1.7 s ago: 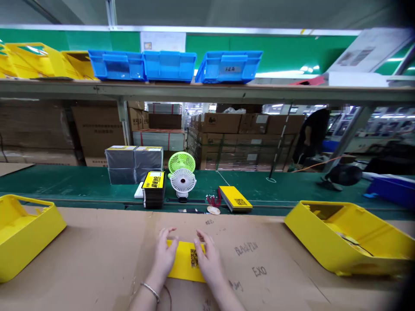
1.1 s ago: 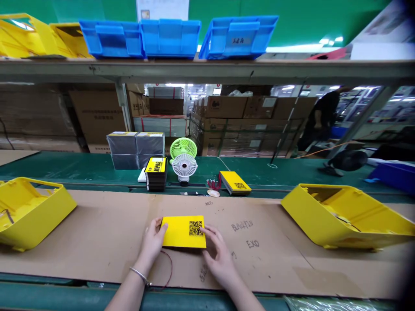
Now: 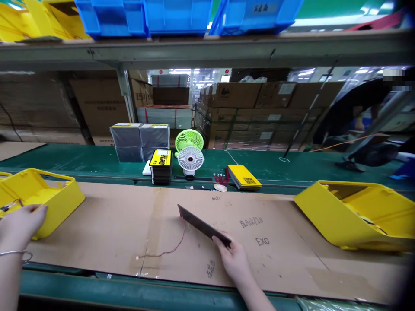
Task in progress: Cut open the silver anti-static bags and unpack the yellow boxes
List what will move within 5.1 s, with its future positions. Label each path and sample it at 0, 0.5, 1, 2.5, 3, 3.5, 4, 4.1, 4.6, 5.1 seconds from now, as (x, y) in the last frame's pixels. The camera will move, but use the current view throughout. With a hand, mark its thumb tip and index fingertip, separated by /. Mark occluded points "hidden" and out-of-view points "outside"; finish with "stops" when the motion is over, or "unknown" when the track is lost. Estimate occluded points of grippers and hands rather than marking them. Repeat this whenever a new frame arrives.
yellow QR-code panel with wire: (204, 227) (221, 203) (212, 194) (190, 205) (187, 207) (203, 207) (190, 208) (194, 208) (198, 195) (198, 209)
yellow plastic housing: (71, 210) (108, 216) (149, 223) (208, 249) (209, 249) (206, 248) (209, 250) (212, 254) (198, 220) (200, 224)
right hand: (215, 236)/(212, 232) (229, 213)/(230, 208) (224, 200)/(225, 194) (200, 203)/(197, 200) (189, 202)/(192, 200) (181, 218)/(174, 216) (206, 211)/(200, 209) (215, 205)/(210, 202) (227, 215)/(223, 215) (217, 202)/(217, 186)

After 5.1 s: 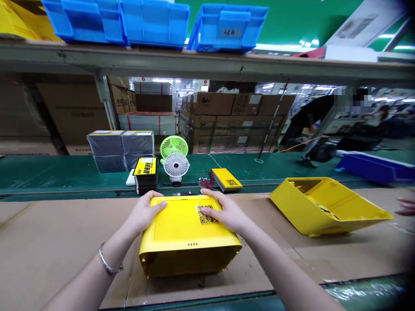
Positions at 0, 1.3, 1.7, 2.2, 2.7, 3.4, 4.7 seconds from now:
yellow QR-code panel with wire: (185, 218) (189, 219) (189, 218) (197, 220) (164, 235) stops
yellow plastic housing: (188, 235) (190, 234) (190, 235) (197, 237) (165, 240) stops
yellow printed label sticker: (146, 166) (146, 166) (144, 167) (150, 220) (177, 292) (182, 285) (182, 278)
white 3M backing paper: hidden hidden hidden (148, 221) (176, 302) (181, 294) (181, 287)
left hand: (167, 202)/(165, 198) (148, 182)/(144, 168) (129, 172)/(133, 170) (124, 182)/(120, 167) (185, 254)/(187, 225) (173, 244)/(211, 249) (174, 243)/(203, 247)
right hand: (204, 209)/(203, 192) (204, 197)/(200, 194) (202, 200)/(202, 197) (207, 194)/(205, 194) (185, 241)/(180, 245) (206, 238)/(199, 246) (201, 236)/(198, 216)

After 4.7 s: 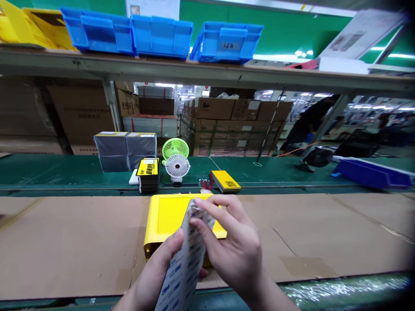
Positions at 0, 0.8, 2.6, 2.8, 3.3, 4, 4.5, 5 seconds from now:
yellow printed label sticker: (185, 257) (184, 245) (161, 224) (179, 232) (201, 210) (193, 210) (193, 212) (190, 214)
left hand: (179, 227)/(202, 233) (172, 217)/(207, 220) (135, 193)/(167, 181) (155, 199)/(177, 191) (187, 240)/(191, 195) (187, 234)/(183, 202) (189, 236)/(189, 202) (172, 221)/(167, 197)
right hand: (201, 220)/(199, 202) (214, 236)/(207, 239) (307, 250)/(312, 240) (222, 256)/(220, 232) (228, 208)/(226, 188) (223, 228)/(219, 212) (224, 228)/(218, 213) (209, 194)/(204, 190)

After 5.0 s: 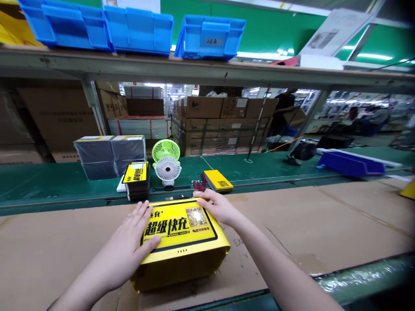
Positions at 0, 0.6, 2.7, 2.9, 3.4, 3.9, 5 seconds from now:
left hand: (157, 237)/(153, 207) (152, 240)/(152, 209) (143, 210)/(139, 203) (144, 211)/(139, 204) (145, 211)/(140, 205) (145, 211)/(140, 204) (162, 234)/(156, 220)
right hand: (198, 200)/(194, 195) (194, 228)/(194, 199) unknown

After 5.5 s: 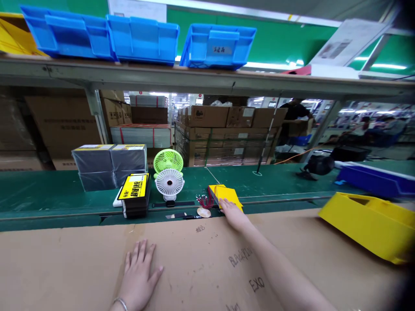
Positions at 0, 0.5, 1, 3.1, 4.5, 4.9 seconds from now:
yellow QR-code panel with wire: (228, 198) (229, 200) (217, 190) hidden (137, 237) (126, 237)
right hand: (224, 209)/(218, 201) (224, 211)/(219, 206) (231, 194)/(227, 187) unknown

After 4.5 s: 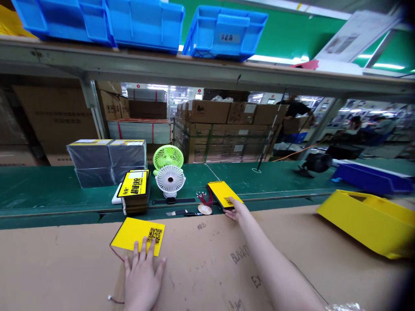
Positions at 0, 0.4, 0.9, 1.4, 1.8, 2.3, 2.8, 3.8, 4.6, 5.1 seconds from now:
yellow QR-code panel with wire: (138, 236) (127, 235) (124, 234) (106, 234) stops
stack of yellow wired panels: (224, 195) (228, 196) (231, 191) (162, 251) (157, 245) (160, 244) (159, 244) (162, 239) (166, 225) (165, 226)
dark utility knife: (192, 213) (192, 213) (192, 213) (192, 213) (192, 213) (178, 210) (180, 205) (191, 242) (194, 228) (175, 273)
left hand: (163, 257)/(155, 240) (154, 252)/(144, 237) (148, 250)/(140, 236) (121, 240)/(119, 234) (136, 243)/(131, 233) (140, 244)/(134, 232) (138, 246)/(132, 233) (147, 243)/(139, 226) (150, 231)/(144, 222) outside/(82, 301)
right hand: (230, 199)/(229, 201) (233, 196)/(232, 197) (247, 197)/(243, 192) (181, 244)/(176, 240) (176, 229)/(180, 240) (174, 210)/(176, 206) (177, 209)/(177, 206) (180, 239)/(181, 230) (182, 230)/(182, 222) (177, 284)/(169, 265)

